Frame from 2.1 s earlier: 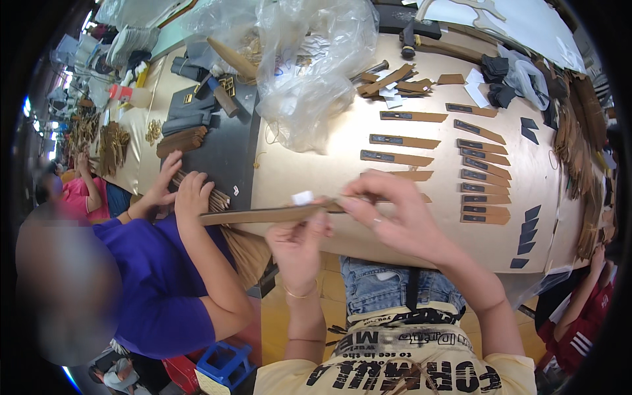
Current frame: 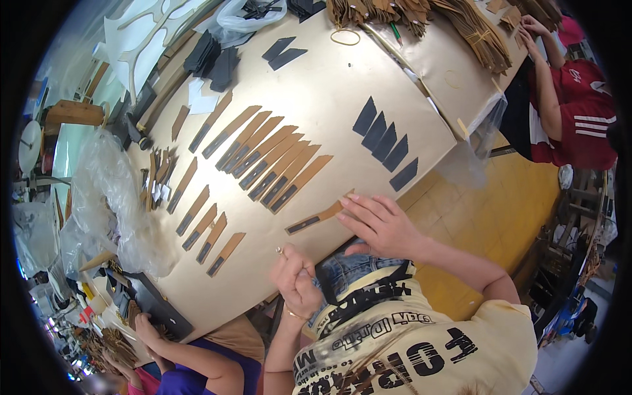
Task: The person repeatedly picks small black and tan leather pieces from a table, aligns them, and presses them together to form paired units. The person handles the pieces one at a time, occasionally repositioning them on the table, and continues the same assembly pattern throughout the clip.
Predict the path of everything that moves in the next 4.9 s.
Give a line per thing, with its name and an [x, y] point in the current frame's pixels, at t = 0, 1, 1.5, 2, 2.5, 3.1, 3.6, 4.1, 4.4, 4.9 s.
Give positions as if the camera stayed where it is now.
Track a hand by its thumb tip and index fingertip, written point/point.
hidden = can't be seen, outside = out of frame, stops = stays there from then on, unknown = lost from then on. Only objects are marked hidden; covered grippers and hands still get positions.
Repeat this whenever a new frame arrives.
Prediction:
tan leather strip with black insert: [320, 216] [309, 212] [292, 112] [298, 75] [305, 73] [305, 74] [304, 75] [303, 69] [310, 75] [314, 76]
left hand: [306, 268]/[305, 275] [309, 219]/[292, 247] [305, 143]/[274, 171] [295, 121]/[270, 138] [299, 120]/[278, 133] [296, 119]/[273, 131] [296, 121]/[274, 132] [298, 118]/[288, 129] [332, 129]/[320, 141] [334, 131]/[321, 144]
right hand: [350, 240]/[341, 211] [316, 114]/[308, 81] [349, 116]/[330, 101] [338, 93]/[336, 87] [335, 85]/[335, 79] [332, 87]/[336, 83] [333, 90]/[337, 84] [331, 90]/[335, 84] [332, 89]/[336, 81] [348, 86]/[346, 66]

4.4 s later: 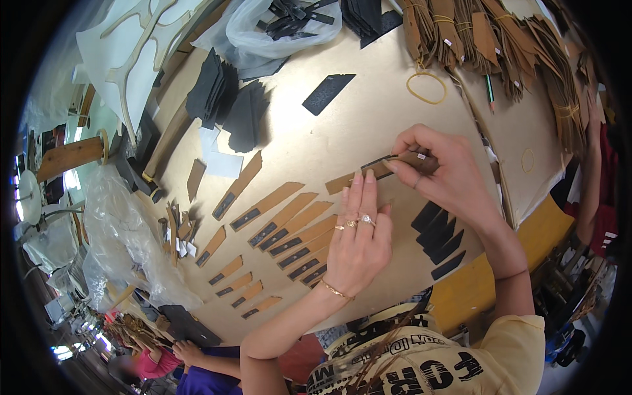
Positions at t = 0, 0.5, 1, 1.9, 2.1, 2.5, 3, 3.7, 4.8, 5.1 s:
black angled leather piece: [378, 165] [378, 165] [378, 165] [378, 165] [378, 165] [389, 161] [392, 164] [391, 161] [389, 158] [388, 156]
left hand: [385, 206]/[371, 223] [386, 204]/[370, 220] [386, 204]/[371, 211] [387, 203]/[373, 215] [344, 189]/[331, 204] [357, 186]/[341, 200] [368, 172]/[346, 195] [362, 165]/[347, 166] [362, 153]/[360, 151] [366, 147]/[360, 150]
right hand: [397, 165]/[403, 154] [417, 161]/[419, 131] [414, 180]/[424, 158] [420, 173]/[410, 156] [403, 195]/[394, 168] [372, 195]/[367, 169] [391, 164]/[388, 157] [397, 163]/[397, 165] [383, 194]/[382, 166] [373, 198]/[372, 170]

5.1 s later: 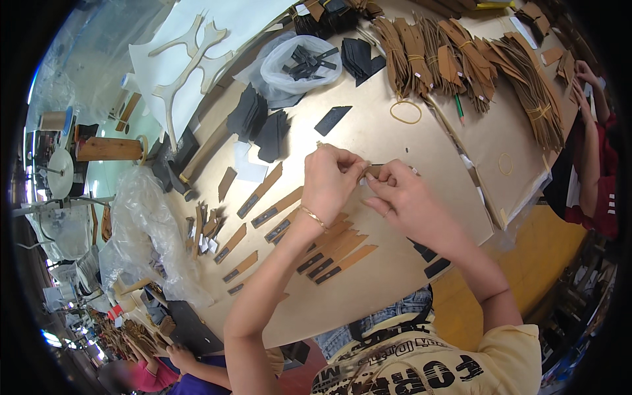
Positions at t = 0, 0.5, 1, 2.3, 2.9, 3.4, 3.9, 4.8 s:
tan leather strip with black insert: [372, 172] [380, 170] [385, 169] [383, 170] [388, 165] [353, 180] [209, 207] [190, 228]
tan leather strip with black insert: [264, 307] [264, 307] [264, 307] [264, 307] [264, 307] [264, 307] [264, 307] [279, 307]
left hand: [363, 162]/[359, 166] [362, 196]/[367, 172] [390, 205]/[400, 175] unknown
right hand: [369, 202]/[367, 180] [403, 178]/[405, 170] [414, 166]/[425, 167] [412, 165]/[420, 168] [411, 161]/[419, 163] [403, 180]/[414, 175] [347, 224]/[350, 218] [293, 306]/[285, 300]

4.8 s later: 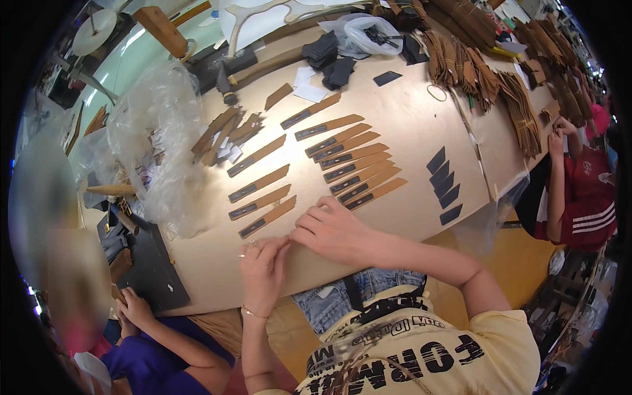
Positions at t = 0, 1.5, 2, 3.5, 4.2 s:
tan leather strip with black insert: [290, 240] [416, 179] [426, 166] [421, 164] [420, 164]
black angled leather piece: [436, 160] [424, 152] stops
left hand: [286, 248]/[285, 237] [408, 193]/[409, 174] [410, 193]/[416, 180] [408, 199]/[412, 175] [409, 201]/[411, 175]
right hand: [307, 241]/[298, 233] [440, 165]/[441, 142] [433, 158]/[433, 121] [426, 161]/[426, 128] [429, 154]/[431, 124]

